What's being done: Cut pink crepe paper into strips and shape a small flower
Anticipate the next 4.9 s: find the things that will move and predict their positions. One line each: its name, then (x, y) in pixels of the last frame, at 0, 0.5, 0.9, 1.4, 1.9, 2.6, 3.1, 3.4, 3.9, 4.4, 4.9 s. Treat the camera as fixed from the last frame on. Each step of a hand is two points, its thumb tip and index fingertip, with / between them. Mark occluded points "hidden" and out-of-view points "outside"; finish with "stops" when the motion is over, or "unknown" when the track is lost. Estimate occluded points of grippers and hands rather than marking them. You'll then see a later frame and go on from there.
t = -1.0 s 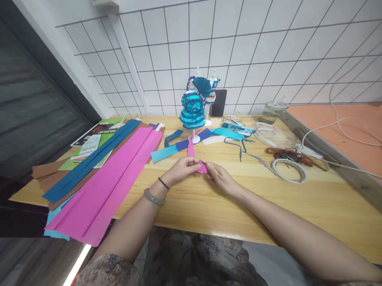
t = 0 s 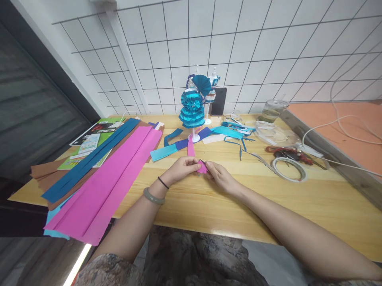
small pink crepe paper piece: (202, 167) (202, 167) (202, 167) (202, 168) (201, 169) (201, 171) (200, 169) (201, 170) (195, 162) (200, 170) (200, 170)
yellow and black thread snips: (207, 165) (206, 165) (206, 165) (206, 165) (206, 166) (205, 167) (205, 166) (205, 167) (216, 157) (214, 160) (215, 160)
left hand: (204, 166)/(204, 170) (203, 166)/(203, 169) (203, 166)/(203, 169) (202, 166)/(204, 170) (202, 166)/(202, 170) (204, 168)/(202, 172) (203, 166)/(201, 172) (203, 166)/(200, 172) (196, 160)/(196, 165) (204, 168)/(202, 173) (203, 172)/(202, 176)
right hand: (207, 163)/(208, 175) (207, 163)/(209, 175) (207, 163)/(209, 175) (207, 163)/(210, 174) (207, 163)/(211, 175) (204, 163)/(208, 174) (205, 162)/(209, 174) (206, 162)/(209, 174) (209, 159)/(209, 163) (204, 170)/(205, 162) (204, 169)/(205, 161)

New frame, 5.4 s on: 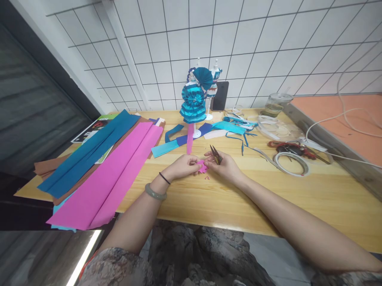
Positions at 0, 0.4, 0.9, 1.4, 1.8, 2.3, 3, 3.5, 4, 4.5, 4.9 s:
small pink crepe paper piece: (202, 166) (206, 160) (204, 160) (204, 159) (204, 159) (200, 157) (196, 153) (198, 154) (201, 157) stops
yellow and black thread snips: (215, 156) (222, 151) (217, 153) (219, 153) (219, 152) (217, 154) (211, 166) (212, 167) (212, 165) (211, 163) (210, 162)
left hand: (204, 166)/(202, 171) (205, 157)/(203, 161) (206, 160)/(203, 160) (207, 161)/(204, 156) (206, 159)/(204, 160) (202, 156)/(203, 158) (197, 152)/(199, 153) (201, 154)/(200, 156) (205, 157)/(204, 157) stops
right hand: (204, 162)/(206, 156) (208, 155)/(210, 150) (205, 158)/(207, 153) (206, 157)/(208, 151) (206, 157)/(208, 151) (205, 159)/(206, 154) (212, 154)/(203, 163) (209, 155)/(204, 166) (211, 153)/(212, 171) stops

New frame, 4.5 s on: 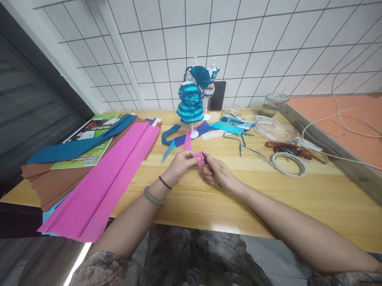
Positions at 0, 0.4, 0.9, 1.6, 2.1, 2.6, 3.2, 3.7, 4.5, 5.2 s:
left hand: (202, 160)/(201, 161) (201, 160)/(201, 161) (201, 161)/(201, 163) (200, 162)/(200, 164) (201, 162)/(200, 163) (201, 162)/(200, 163) (201, 162)/(200, 164) (201, 161)/(199, 159) (199, 161)/(197, 159) (198, 159)/(197, 152)

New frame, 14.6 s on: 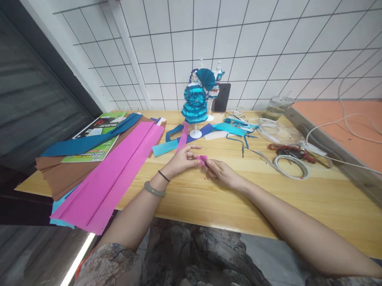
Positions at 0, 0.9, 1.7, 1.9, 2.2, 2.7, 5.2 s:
small pink crepe paper piece: (203, 160) (202, 159) (203, 160) (203, 159) (204, 160) (204, 160) (193, 150)
left hand: (203, 162)/(202, 149) (202, 161)/(202, 149) (203, 161)/(202, 148) (203, 161)/(201, 148) (204, 161)/(202, 147) (205, 161)/(202, 148) (193, 151)/(189, 141)

